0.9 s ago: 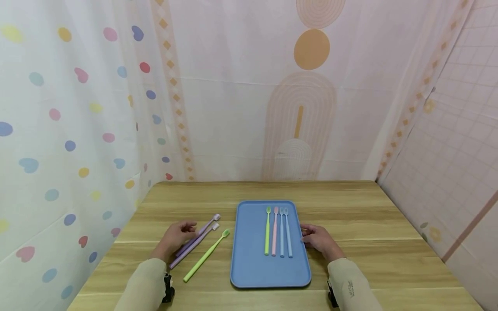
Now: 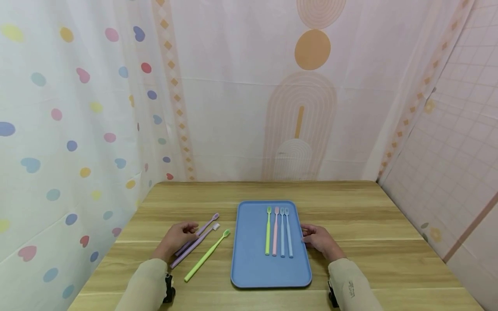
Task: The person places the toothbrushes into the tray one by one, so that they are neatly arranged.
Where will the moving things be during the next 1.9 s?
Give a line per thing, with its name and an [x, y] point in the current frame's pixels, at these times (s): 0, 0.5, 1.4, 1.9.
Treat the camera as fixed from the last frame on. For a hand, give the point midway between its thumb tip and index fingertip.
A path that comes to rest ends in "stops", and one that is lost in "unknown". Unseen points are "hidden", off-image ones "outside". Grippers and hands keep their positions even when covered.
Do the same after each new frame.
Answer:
purple toothbrush: [198, 232] [199, 231] [200, 216] [208, 210]
left hand: [188, 230] [190, 230] [191, 215] [199, 210]

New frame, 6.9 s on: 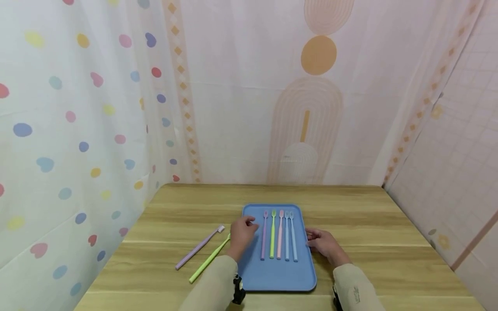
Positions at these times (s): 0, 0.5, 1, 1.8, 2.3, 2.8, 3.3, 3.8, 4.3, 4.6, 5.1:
purple toothbrush: [199, 247] [199, 247] [199, 247] [201, 246] [200, 245] [199, 246] [198, 241] [207, 227] [219, 218] [226, 212] [242, 206]
left hand: [244, 222] [206, 217] [190, 239] [192, 245] [191, 246] [191, 246] [190, 242] [198, 226] [209, 219] [218, 212] [232, 206]

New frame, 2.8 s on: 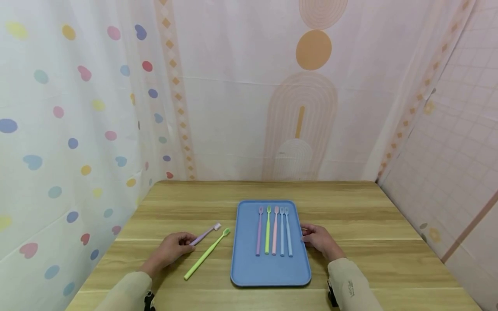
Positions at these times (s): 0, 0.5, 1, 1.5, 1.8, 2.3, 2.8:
purple toothbrush: [195, 243] [193, 238] [202, 224] [214, 214] [221, 208] [237, 202] [249, 212]
left hand: [186, 243] [185, 239] [192, 223] [204, 215] [213, 209] [227, 203] [239, 212]

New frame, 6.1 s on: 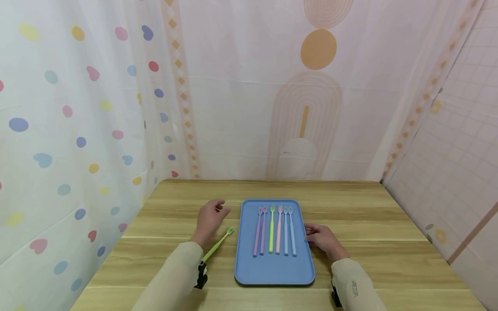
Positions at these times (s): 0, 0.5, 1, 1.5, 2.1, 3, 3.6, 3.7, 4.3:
lime green toothbrush: [212, 251] [212, 251] [212, 251] [212, 251] [212, 250] [213, 239] [219, 228] [220, 227] [230, 222]
left hand: [217, 205] [208, 217] [202, 235] [206, 244] [207, 248] [207, 239] [212, 225] [213, 224] [222, 220]

